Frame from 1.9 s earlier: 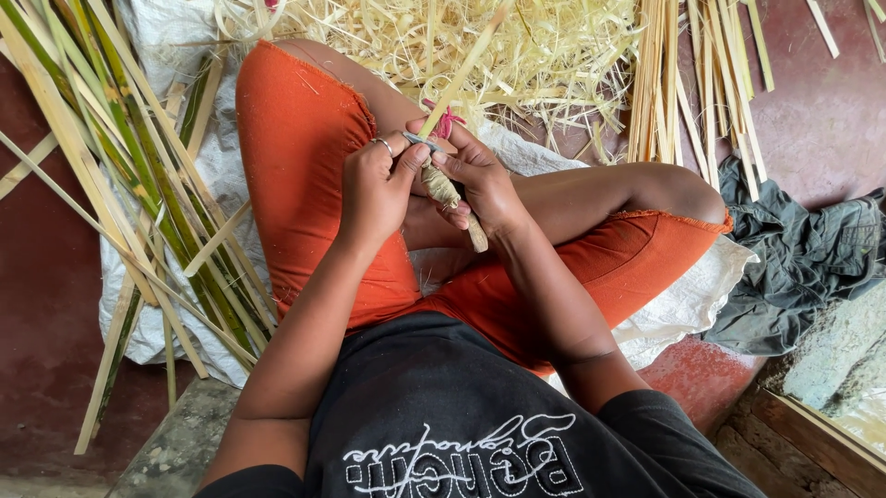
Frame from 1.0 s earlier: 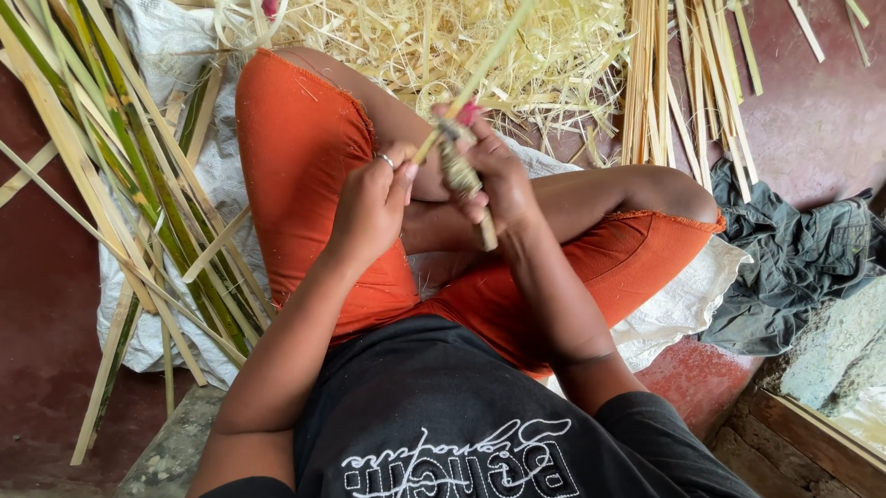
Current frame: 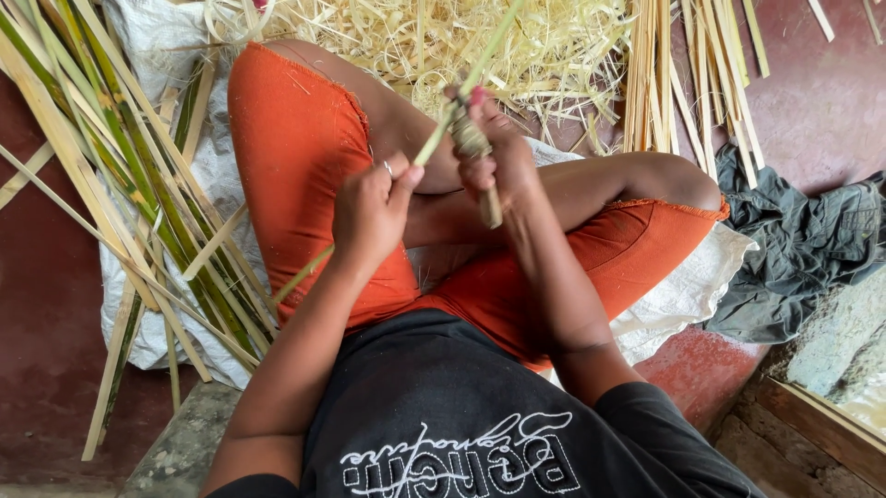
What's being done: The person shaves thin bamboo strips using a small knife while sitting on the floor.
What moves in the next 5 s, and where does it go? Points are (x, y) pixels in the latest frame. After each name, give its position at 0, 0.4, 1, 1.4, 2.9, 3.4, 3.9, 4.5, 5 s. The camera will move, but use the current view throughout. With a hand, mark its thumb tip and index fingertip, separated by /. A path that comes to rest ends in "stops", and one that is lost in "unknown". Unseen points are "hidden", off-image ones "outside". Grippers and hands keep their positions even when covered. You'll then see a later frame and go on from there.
small knife with wooden handle: (475, 152) (473, 171) (460, 189) (449, 203) (451, 204) (450, 203) (448, 200) (470, 180) (452, 211)
thin green bamboo strip: (433, 141) (403, 118) (440, 112) (431, 123) (427, 125) (431, 124) (436, 125) (441, 151) (423, 132)
left hand: (415, 162)/(403, 181) (379, 154)/(387, 171) (414, 150)/(413, 151) (419, 149)/(398, 173) (404, 161)/(400, 171) (407, 165)/(407, 175) (417, 174)/(419, 182) (418, 187)/(417, 199) (407, 157)/(412, 161)
right hand: (461, 119)/(435, 106) (470, 129)/(436, 93) (443, 156)/(420, 109) (430, 158)/(410, 134) (431, 165)/(406, 131) (433, 156)/(410, 130) (434, 145)/(415, 152) (460, 137)/(439, 128) (431, 159)/(404, 126)

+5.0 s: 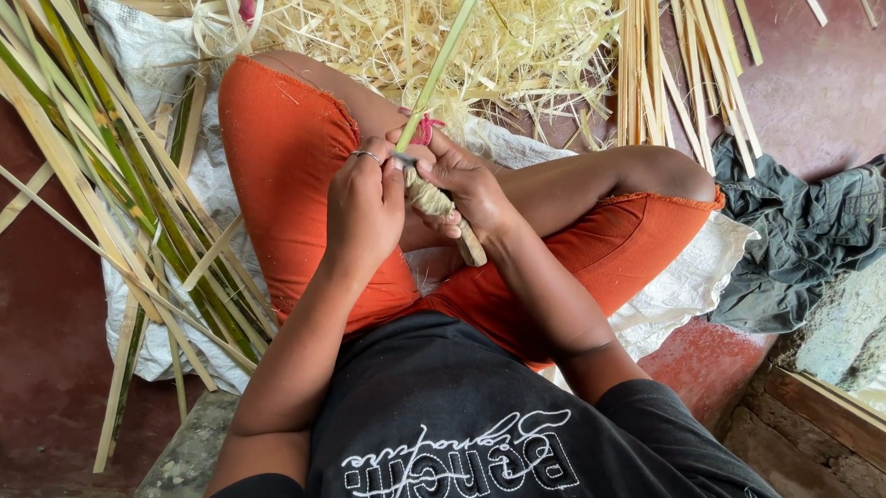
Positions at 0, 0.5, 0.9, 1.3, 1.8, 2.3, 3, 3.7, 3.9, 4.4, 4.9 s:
small knife with wooden handle: (443, 205) (451, 200) (449, 193) (447, 192) (445, 193) (448, 203) (437, 205) (442, 204) (446, 203) (459, 188) (462, 193)
thin green bamboo strip: (411, 127) (424, 128) (428, 122) (430, 118) (415, 135) (419, 133) (412, 135) (420, 130) (420, 131) (418, 153) (413, 154)
left hand: (397, 153)/(402, 158) (404, 167)/(409, 174) (407, 167)/(412, 170) (416, 181)/(416, 173) (396, 178)/(399, 178) (401, 171)/(402, 170) (395, 170)/(404, 169) (405, 158)/(408, 157) (400, 162)/(402, 164) (402, 193)/(405, 192) (399, 183)/(395, 180)
right hand: (419, 154)/(392, 122) (432, 151)/(406, 127) (437, 146)/(410, 133) (434, 141)/(411, 154) (427, 144)/(409, 131) (427, 150)/(402, 129) (420, 158)/(393, 147) (424, 158)/(399, 138) (427, 155)/(399, 134) (452, 134)/(425, 111) (449, 140)/(427, 114)

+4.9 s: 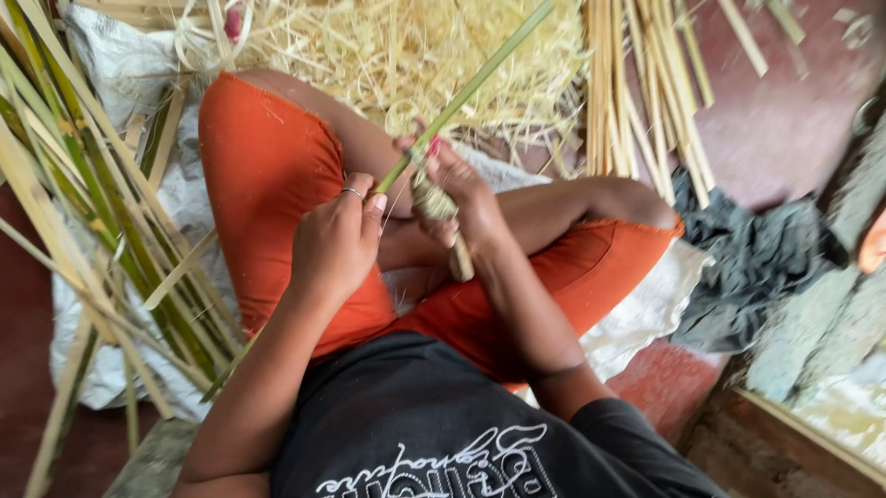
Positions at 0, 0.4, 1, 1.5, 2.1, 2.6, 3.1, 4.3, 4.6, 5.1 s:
small knife with wooden handle: (442, 212) (440, 226) (446, 220) (475, 192) (452, 202) (460, 198) (470, 186) (459, 205) (470, 199) (471, 198)
thin green bamboo strip: (395, 173) (416, 158) (411, 163) (417, 177) (416, 166) (413, 165) (420, 183) (418, 171) (408, 180) (414, 181)
left hand: (381, 200)/(376, 197) (397, 197)/(386, 210) (389, 210)/(391, 217) (405, 205)/(400, 198) (421, 183)/(413, 156) (405, 189)/(411, 161) (413, 210)/(413, 183) (399, 197)/(408, 186) (390, 203)/(394, 197) (386, 208)/(397, 198)
right hand: (430, 160)/(410, 135) (427, 179)/(399, 156) (443, 159)/(415, 136) (469, 136)/(449, 111) (446, 150)/(423, 121) (452, 145)/(432, 116) (471, 134)/(454, 99) (458, 157)/(437, 126) (462, 152)/(438, 119) (478, 148)/(457, 121)

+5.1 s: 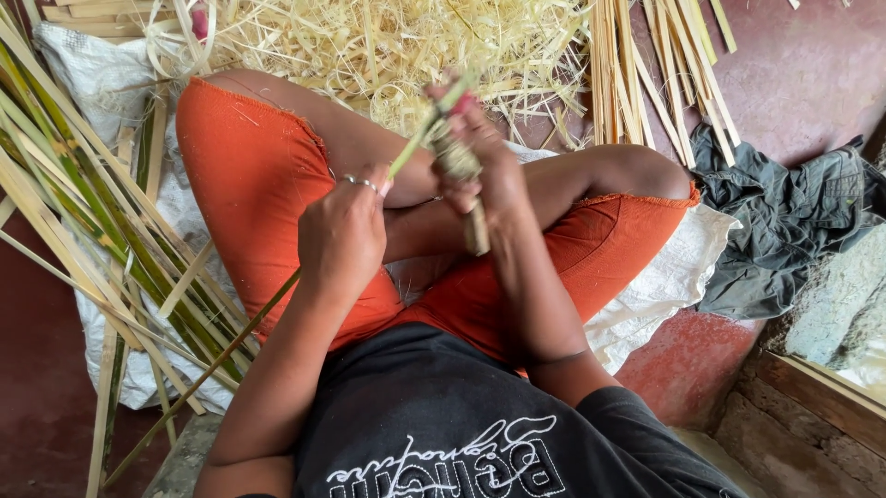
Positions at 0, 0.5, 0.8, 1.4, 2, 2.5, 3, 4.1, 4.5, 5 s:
small knife with wooden handle: (462, 173) (465, 167) (481, 163) (466, 178) (499, 132) (448, 166) (447, 164) (548, 95) (471, 127) (481, 132)
thin green bamboo strip: (400, 160) (357, 148) (415, 150) (416, 142) (416, 162) (378, 123) (396, 124) (355, 182) (388, 146) (393, 134)
left hand: (374, 192)/(385, 180) (344, 177)/(352, 172) (393, 174)/(398, 168) (399, 169)/(400, 165) (378, 205)/(384, 204) (355, 162)/(362, 153) (378, 160)/(382, 150) (318, 219)/(327, 209) (358, 182)/(370, 174) (360, 176)/(370, 180)
right hand: (466, 117)/(440, 89) (466, 117)/(430, 81) (474, 114)/(457, 78) (457, 126)/(439, 85) (518, 69)/(504, 37) (432, 126)/(419, 83) (429, 121)/(410, 77) (556, 39)/(542, 7) (460, 63)/(442, 48) (468, 76)/(449, 62)

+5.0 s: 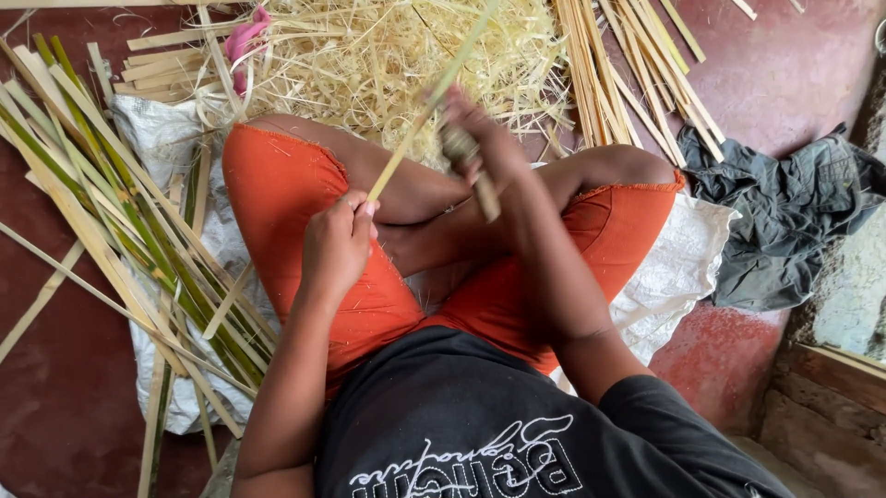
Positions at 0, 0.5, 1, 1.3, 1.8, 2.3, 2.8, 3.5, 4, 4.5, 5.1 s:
small knife with wooden handle: (467, 158) (425, 203) (427, 181) (436, 157) (425, 184) (427, 173) (430, 186) (435, 169) (411, 212) (404, 216) (421, 203)
thin green bamboo strip: (390, 167) (381, 147) (386, 147) (394, 159) (384, 156) (393, 156) (386, 154) (388, 157) (383, 147) (384, 154) (375, 153)
left hand: (365, 208)/(374, 211) (367, 177)/(378, 194) (375, 180)/(383, 196) (381, 197)/(389, 213) (371, 182)/(378, 201) (380, 187)/(387, 203) (371, 185)/(376, 200) (367, 195)/(381, 197) (375, 170)/(374, 157) (374, 176)/(367, 204) (367, 183)/(382, 185)
right hand: (450, 111)/(432, 102) (396, 164)/(381, 157) (409, 140)/(391, 121) (418, 116)/(401, 105) (403, 145)/(394, 135) (408, 131)/(404, 134) (408, 149)/(398, 130) (421, 133)/(412, 118) (386, 173)/(363, 147) (383, 179)/(368, 152) (402, 176)/(390, 137)

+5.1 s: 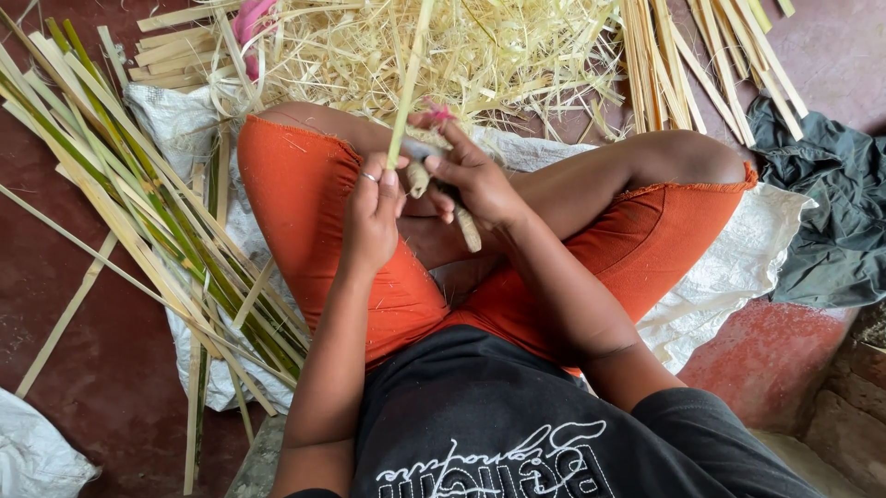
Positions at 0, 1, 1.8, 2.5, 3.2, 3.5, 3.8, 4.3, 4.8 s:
small knife with wooden handle: (447, 194) (447, 218) (442, 214) (444, 211) (439, 215) (441, 210) (450, 215) (471, 171) (454, 217)
thin green bamboo strip: (397, 138) (413, 152) (416, 144) (419, 139) (410, 148) (416, 143) (418, 152) (427, 171) (422, 154)
left hand: (389, 173)/(405, 173) (415, 196)/(424, 173) (404, 197)/(416, 171) (404, 202)/(412, 177) (400, 204)/(404, 180) (406, 208)/(410, 183) (399, 203)/(404, 177) (410, 221)/(425, 196) (406, 205)/(419, 199)
right hand: (427, 164)/(414, 121) (415, 182)/(397, 156) (416, 169)/(410, 167) (419, 160)/(416, 176) (417, 175)/(411, 162) (420, 163)/(420, 173) (428, 177)/(416, 157) (456, 131)/(446, 126) (434, 181)/(419, 159)

